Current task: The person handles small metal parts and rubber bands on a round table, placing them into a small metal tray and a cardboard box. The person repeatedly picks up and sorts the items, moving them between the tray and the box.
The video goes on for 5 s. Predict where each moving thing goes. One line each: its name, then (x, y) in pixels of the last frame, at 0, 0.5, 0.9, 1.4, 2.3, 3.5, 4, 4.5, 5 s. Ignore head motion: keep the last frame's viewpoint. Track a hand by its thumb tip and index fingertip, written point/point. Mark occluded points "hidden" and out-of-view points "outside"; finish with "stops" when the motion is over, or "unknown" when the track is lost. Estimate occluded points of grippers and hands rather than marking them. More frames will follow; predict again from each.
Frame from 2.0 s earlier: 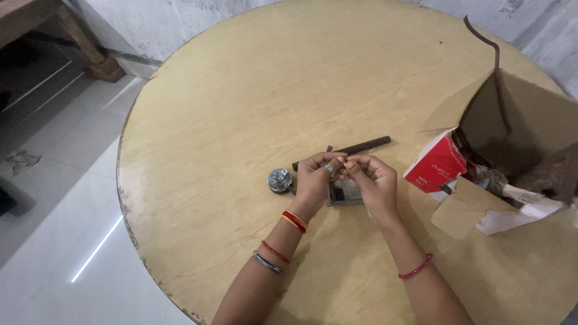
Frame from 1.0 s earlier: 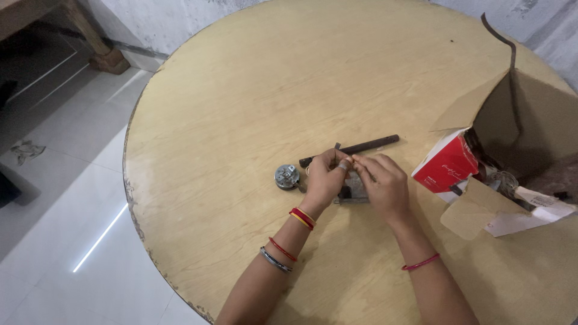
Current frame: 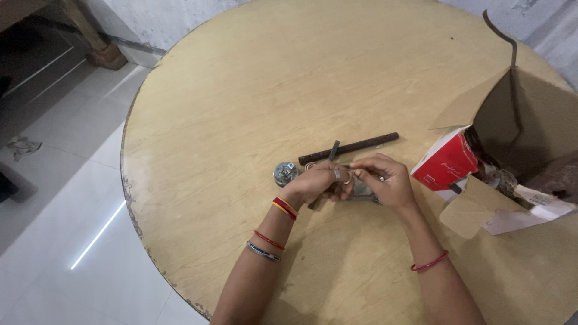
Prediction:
small folded beige wire bundle: (350, 173) (354, 158) (345, 154) (353, 166) (345, 158) (358, 169) (359, 157) (351, 164) (348, 162)
left hand: (347, 176)/(346, 190) (351, 156)/(351, 173) (341, 155)/(344, 162) (349, 166)/(350, 171) (345, 155)/(348, 162) (350, 168)/(356, 171) (354, 158)/(360, 160) (347, 163)/(348, 162) (344, 161)/(344, 160)
right hand: (358, 172)/(354, 167) (362, 159)/(361, 154) (349, 163)/(347, 151) (358, 165)/(355, 155) (353, 166)/(352, 155) (366, 172)/(364, 169) (364, 160)/(363, 157) (355, 164)/(353, 157) (351, 170)/(354, 158)

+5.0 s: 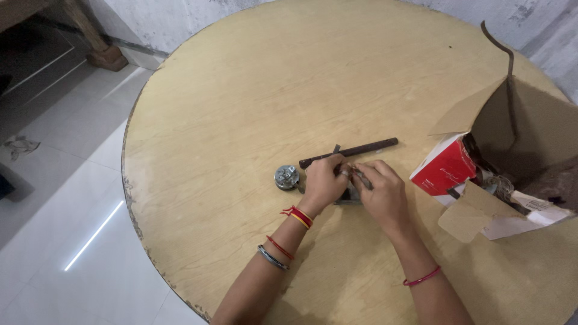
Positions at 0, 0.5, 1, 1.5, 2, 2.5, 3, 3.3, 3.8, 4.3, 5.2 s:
small folded beige wire bundle: (350, 167) (355, 164) (353, 169) (356, 163) (373, 157) (503, 163) hidden hidden hidden hidden hidden
coiled beige wire: (310, 172) (310, 172) (310, 172) (310, 172) (310, 172) (310, 172) (310, 172) (310, 172) hidden hidden (354, 168)
left hand: (346, 166)/(346, 165) (352, 161)/(354, 168) (347, 167)/(347, 169) (351, 159)/(354, 166) (365, 155)/(375, 152) (481, 174)/(490, 152) (448, 171)/(455, 154) (367, 175)/(370, 164) (317, 175)/(320, 170) (315, 177)/(317, 176) (346, 171)/(351, 161)
right hand: (354, 175)/(357, 163) (361, 169)/(362, 159) (358, 176)/(359, 168) (362, 169)/(364, 157) (379, 166)/(382, 157) (446, 168)/(438, 150) (413, 161)/(481, 165) (350, 185)/(372, 151) (337, 188)/(338, 175) (338, 189)/(339, 178) (360, 169)/(360, 163)

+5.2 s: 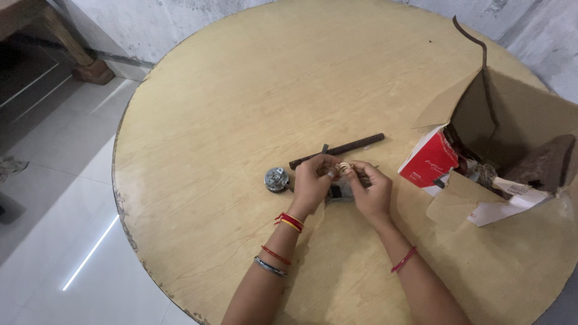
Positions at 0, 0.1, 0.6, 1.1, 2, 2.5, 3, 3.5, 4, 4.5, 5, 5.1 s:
coiled beige wire: (343, 168) (350, 165) (344, 172) (346, 166) (340, 162) (343, 162) (345, 171) (340, 157) (345, 158) stops
left hand: (334, 171)/(338, 161) (329, 171)/(337, 160) (344, 175)/(341, 168) (340, 165)/(342, 158) (332, 161)/(332, 156) (326, 167)/(330, 164) (334, 182)/(337, 176) (327, 162)/(332, 163) (336, 170)/(335, 171) (332, 166)/(333, 171) (336, 172)/(342, 164) (333, 177)/(341, 171)
right hand: (348, 169)/(348, 162) (356, 165)/(355, 160) (351, 173)/(349, 166) (356, 162)/(354, 159) (353, 162)/(354, 169) (347, 167)/(346, 167) (353, 161)/(349, 156) (344, 165)/(339, 168) (356, 162)/(353, 175) (345, 171)/(344, 176) (350, 171)/(346, 175) (350, 168)/(349, 173)

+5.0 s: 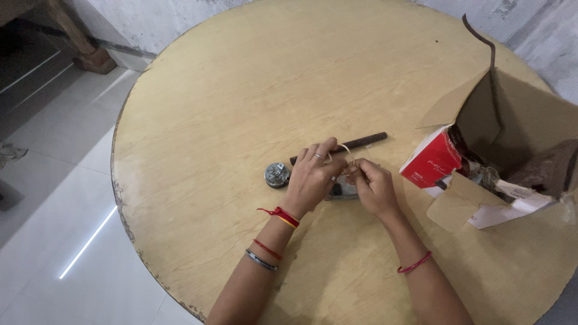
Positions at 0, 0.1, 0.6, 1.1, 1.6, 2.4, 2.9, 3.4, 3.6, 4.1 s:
coiled beige wire: (346, 157) (347, 157) (340, 157) (332, 156) (352, 157) (339, 157) (348, 154) (345, 165) (345, 173) (351, 160)
left hand: (339, 168)/(346, 160) (336, 173)/(344, 168) (336, 172)/(338, 167) (313, 149)/(317, 146) (340, 173)/(343, 169) (327, 155)/(328, 150) (333, 154)/(338, 155) (328, 158)/(338, 164) (329, 160)/(334, 163) (332, 158)/(341, 171)
right hand: (353, 168)/(349, 172) (353, 165)/(352, 170) (352, 164)/(350, 167) (334, 170)/(328, 170) (358, 162)/(352, 167) (347, 169)/(341, 166) (345, 164)/(341, 163) (359, 161)/(350, 158) (350, 159)/(345, 161) (361, 156)/(357, 164)

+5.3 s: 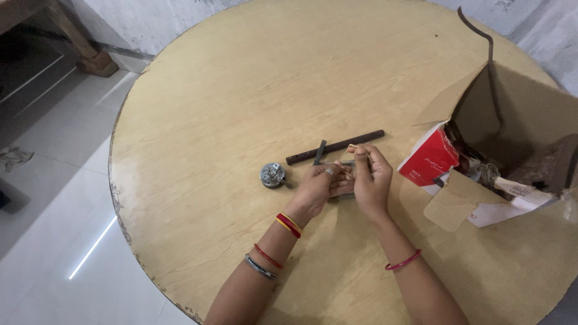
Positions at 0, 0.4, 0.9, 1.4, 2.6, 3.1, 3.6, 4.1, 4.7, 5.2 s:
coiled beige wire: (348, 156) (342, 154) (346, 155) (346, 155) (336, 154) (342, 150) (340, 150) (337, 153) (335, 167) (329, 154)
left hand: (337, 163)/(349, 171) (335, 170)/(341, 177) (339, 166)/(346, 178) (340, 166)/(340, 177) (326, 165)/(324, 166) (322, 159)/(330, 158) (325, 157)/(330, 154) (330, 164)/(335, 166) (340, 178)/(343, 179) (331, 158)/(338, 159)
right hand: (359, 149)/(350, 151) (344, 152)/(336, 152) (359, 149)/(348, 151) (362, 148)/(348, 152) (345, 159)/(340, 162) (342, 163)/(341, 160) (340, 164)/(336, 159) (343, 164)/(340, 157) (345, 169)/(344, 164) (340, 168)/(344, 145)

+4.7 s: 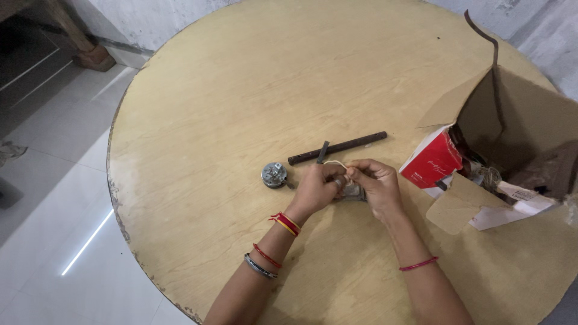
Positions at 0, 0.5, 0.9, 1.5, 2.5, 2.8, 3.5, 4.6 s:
coiled beige wire: (339, 167) (332, 154) (340, 169) (347, 168) (340, 167) (344, 163) stops
left hand: (344, 179)/(347, 180) (334, 158)/(341, 160) (337, 170)/(344, 153) (341, 173)/(347, 168) (335, 165)/(339, 165) (338, 160)/(344, 162) (334, 160)/(338, 158) (337, 162)/(339, 157)
right hand: (348, 169)/(348, 164) (343, 168)/(348, 146) (346, 170)/(344, 160) (353, 166)/(353, 162) (348, 165)/(348, 159) stops

